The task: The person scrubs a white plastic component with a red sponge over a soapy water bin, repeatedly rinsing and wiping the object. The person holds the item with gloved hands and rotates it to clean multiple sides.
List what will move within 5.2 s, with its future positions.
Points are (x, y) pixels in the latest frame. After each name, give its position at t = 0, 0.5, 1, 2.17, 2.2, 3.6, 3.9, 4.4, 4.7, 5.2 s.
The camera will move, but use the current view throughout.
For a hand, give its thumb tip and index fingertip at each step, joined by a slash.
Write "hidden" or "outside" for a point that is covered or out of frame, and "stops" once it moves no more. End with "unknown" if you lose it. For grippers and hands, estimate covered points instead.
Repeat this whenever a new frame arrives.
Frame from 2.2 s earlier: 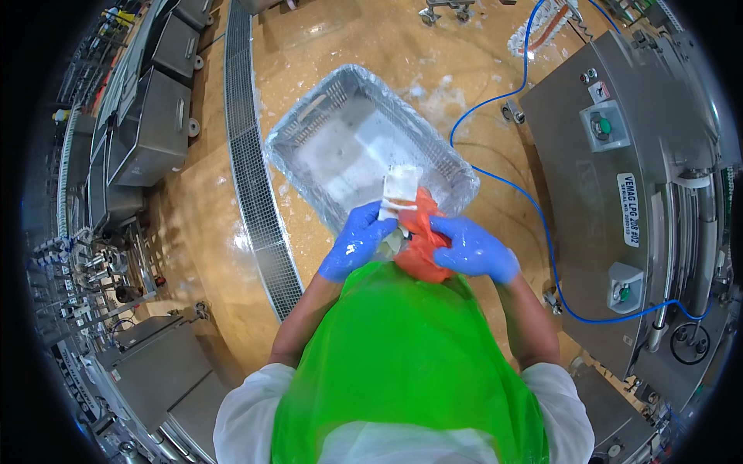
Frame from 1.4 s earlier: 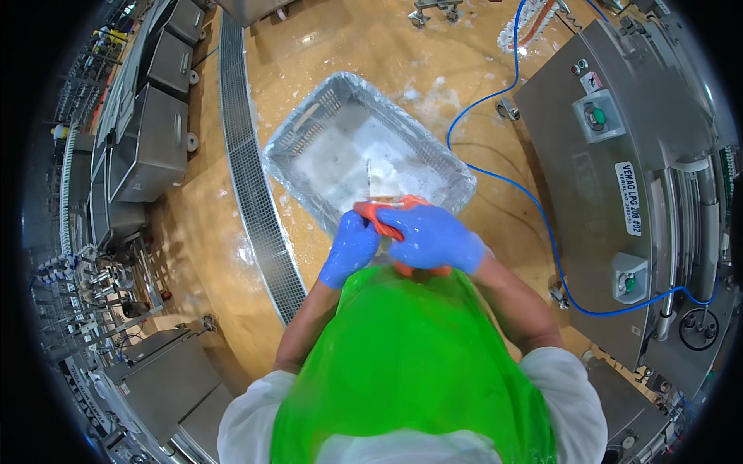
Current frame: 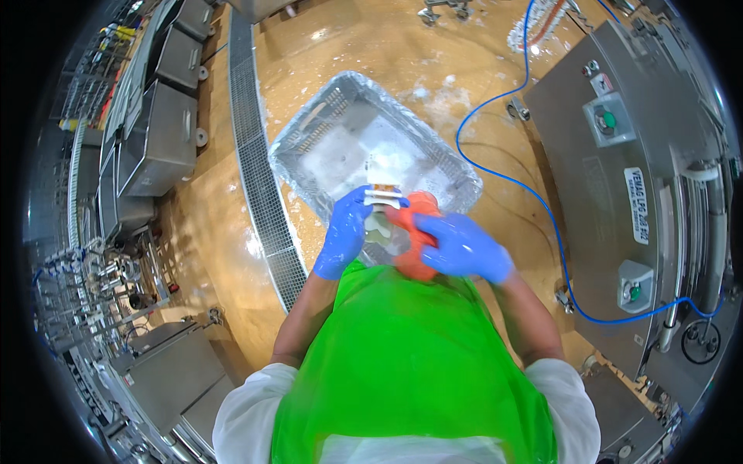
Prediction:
white plastic link chain with orange belt: (384, 197) (389, 203) (405, 221) (392, 197) (392, 197) (396, 191) (403, 202) (401, 209) (407, 210) (417, 211)
red cleaning cloth: (416, 234) (429, 239) (437, 246) (430, 235) (431, 236) (409, 239) (419, 240) (440, 247) stops
left hand: (371, 202)/(383, 192) (382, 211)/(397, 202) (386, 233)/(401, 219) (389, 229)/(392, 205) (386, 227)/(388, 201) (395, 231)/(394, 214) (399, 243)/(394, 229) (401, 236)/(396, 211) (405, 253)/(403, 212) (412, 238)/(412, 222)
right hand: (427, 251)/(418, 233) (447, 268)/(440, 251) (455, 264)/(440, 241) (445, 260)/(434, 239) (453, 259)/(439, 236) (420, 256)/(410, 235) (421, 266)/(413, 247) (462, 265)/(454, 241) (453, 255)/(430, 228) (464, 253)/(455, 221)

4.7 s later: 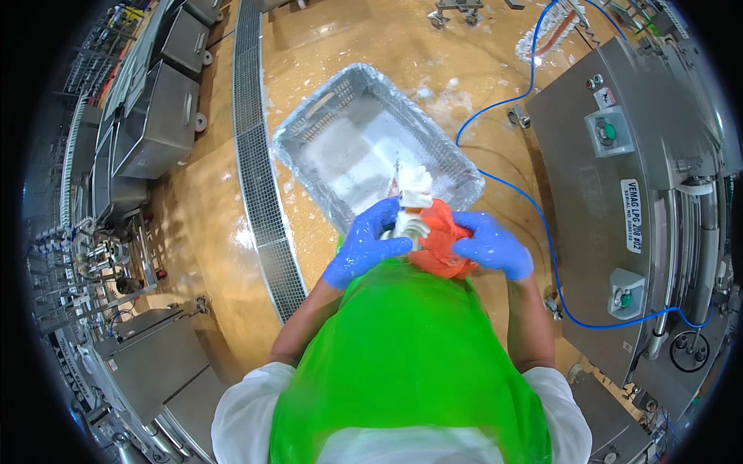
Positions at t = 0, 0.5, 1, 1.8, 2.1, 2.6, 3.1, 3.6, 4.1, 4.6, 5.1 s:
white plastic link chain with orange belt: (412, 201) (420, 203) (384, 182) (385, 205) (378, 204) (341, 171) (335, 151) (345, 107) (365, 159) (383, 161) (349, 136)
red cleaning cloth: (440, 241) (446, 241) (436, 253) (420, 241) (423, 235) (469, 218) (414, 195) (397, 185) (424, 201) (410, 224) (408, 167)
left hand: (409, 243)/(408, 203) (415, 230)/(415, 214) (402, 235)/(398, 213) (370, 215)/(383, 201) (352, 210)/(365, 197) (303, 160)/(320, 161) (312, 139)/(322, 145) (339, 124)/(345, 122) (361, 171)/(358, 174) (392, 170)/(398, 170) (354, 158)/(368, 150)
right hand: (456, 247)/(433, 221) (468, 246)/(459, 214) (455, 276)/(443, 245) (436, 252)/(418, 230) (436, 246)/(428, 231) (517, 186)/(507, 196) (392, 175)/(397, 164) (364, 208)/(367, 206) (407, 210)/(420, 204) (380, 227)/(391, 227) (406, 190)/(415, 192)

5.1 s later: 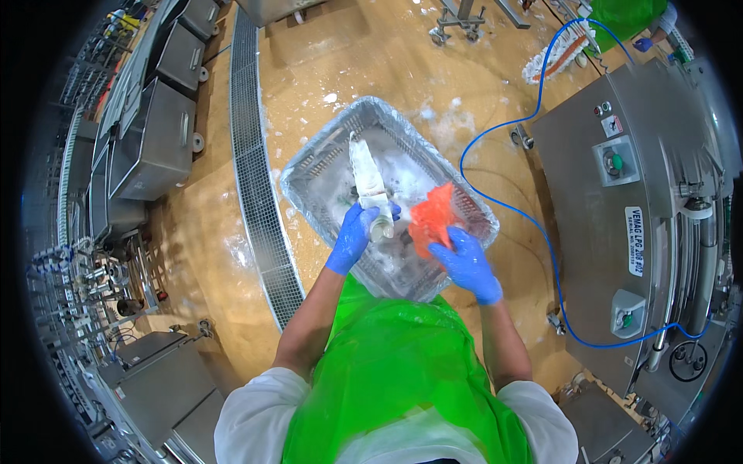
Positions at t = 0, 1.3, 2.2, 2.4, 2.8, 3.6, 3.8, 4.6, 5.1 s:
white plastic link chain with orange belt: (370, 186) (416, 213) (411, 232) (412, 222) (413, 236) (395, 237) (411, 243) (407, 241) (419, 239)
red cleaning cloth: (432, 220) (445, 254) (460, 262) (449, 269) (442, 275) (458, 273) (439, 272) (459, 267) (452, 270)
left hand: (376, 210)/(390, 200) (428, 248)/(427, 221) (419, 264)/(421, 233) (423, 269)/(422, 238) (411, 269)/(416, 242) (410, 265)/(415, 252) (410, 275)/(413, 264) (406, 256)/(415, 243) (431, 275)/(430, 268)
right hand: (432, 246)/(438, 244) (442, 279)/(441, 261) (482, 278)/(473, 260) (459, 290)/(454, 282) (453, 290)/(434, 268) (456, 283)/(445, 268) (439, 276)/(433, 263) (480, 275)/(468, 258) (460, 293)/(458, 287)

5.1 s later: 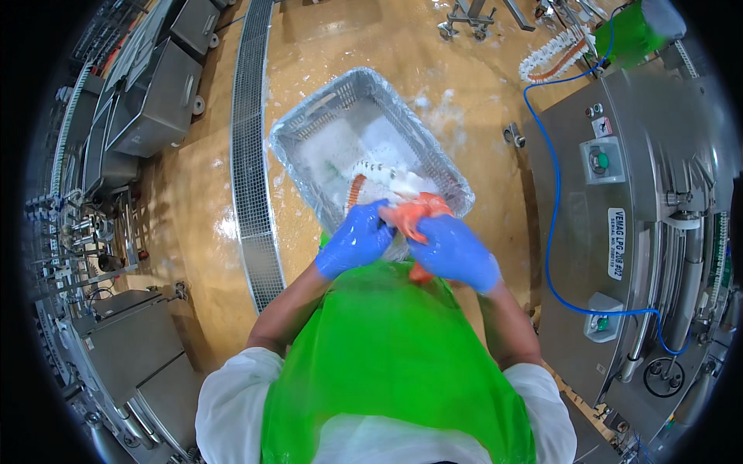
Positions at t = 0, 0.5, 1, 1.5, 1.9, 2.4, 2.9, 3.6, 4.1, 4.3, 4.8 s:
white plastic link chain with orange belt: (387, 186) (395, 194) (390, 188) (395, 195) (376, 194) (373, 194) (399, 199) (398, 243) (393, 217) (381, 203) (390, 200)
red cleaning cloth: (416, 220) (415, 225) (406, 238) (417, 234) (430, 234) (416, 235) (422, 226) (434, 228) (427, 240) (418, 245) (411, 251)
left hand: (394, 223)/(395, 217) (383, 225)/(385, 216) (390, 215)/(391, 201) (386, 227)/(392, 210) (375, 215)/(380, 197) (368, 219)/(377, 199) (387, 225)/(395, 220) (383, 245)/(385, 249) (376, 228)/(382, 231) (371, 214)/(380, 206) (386, 227)/(384, 214)
right hand: (421, 245)/(421, 239) (425, 251)/(422, 247) (404, 260)/(403, 260) (415, 238)/(397, 228) (447, 235)/(449, 233) (434, 243)/(438, 241) (432, 249)/(434, 246) (444, 243)/(442, 237) (429, 267)/(423, 255) (426, 269)/(429, 259) (413, 257)/(413, 245)

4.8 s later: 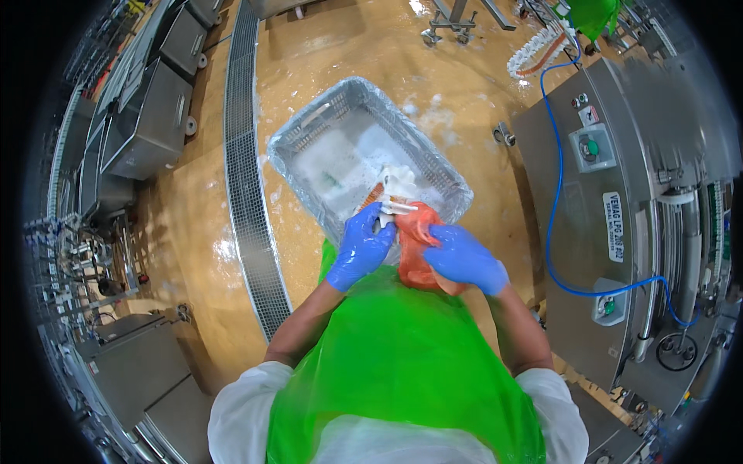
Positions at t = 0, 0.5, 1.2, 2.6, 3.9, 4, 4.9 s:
white plastic link chain with orange belt: (394, 197) (382, 183) (378, 193) (395, 194) (397, 186) (397, 189) (409, 203)
red cleaning cloth: (419, 244) (410, 231) (433, 225) (423, 231) (426, 244) (431, 243) (434, 240)
left hand: (392, 224)/(389, 212) (392, 216)/(388, 206) (378, 202)/(384, 199) (409, 218)/(417, 208) (404, 237)/(404, 206) (402, 236)/(403, 206) (401, 224)/(411, 204)
right hand: (422, 248)/(420, 238) (417, 242)/(414, 231) (447, 224)/(448, 217) (431, 237)/(429, 226) (439, 243)/(433, 232) stops

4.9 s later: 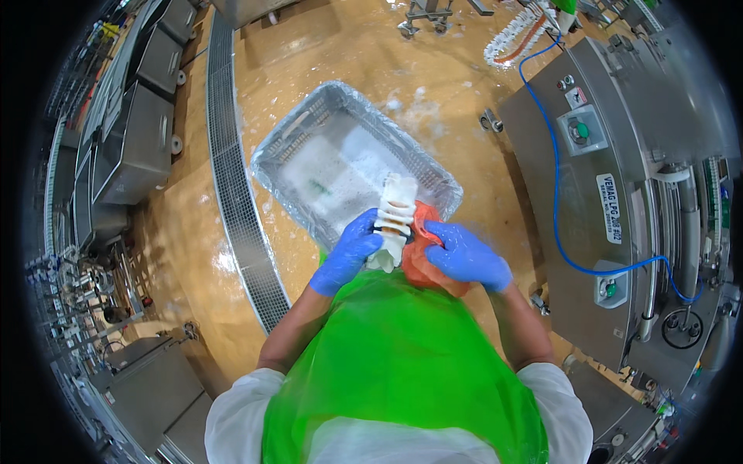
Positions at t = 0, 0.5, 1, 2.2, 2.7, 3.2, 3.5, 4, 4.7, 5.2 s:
white plastic link chain with orange belt: (395, 216) (400, 205) (394, 195) (389, 198) (367, 196) (345, 185) (307, 148) (337, 192) (357, 152) (356, 175)
red cleaning cloth: (424, 249) (419, 248) (414, 233) (403, 228) (416, 239) (406, 211) (406, 212) (407, 214) (397, 185) (368, 205)
left hand: (388, 238)/(397, 215) (394, 223)/(399, 208) (391, 230)/(390, 215) (377, 236)/(379, 217) (370, 225)/(370, 208) (315, 183)/(325, 185) (296, 131)/(303, 131) (364, 206)/(357, 206) (360, 162)/(374, 166) (359, 218)/(360, 202)
right hand: (433, 251)/(426, 236) (428, 251)/(427, 238) (419, 246)/(406, 232) (405, 244)/(398, 230) (425, 239)/(412, 220) (410, 216)/(401, 200) (394, 220)/(393, 209) (385, 209)/(388, 208) (391, 188)/(387, 182) (386, 218)/(362, 213)

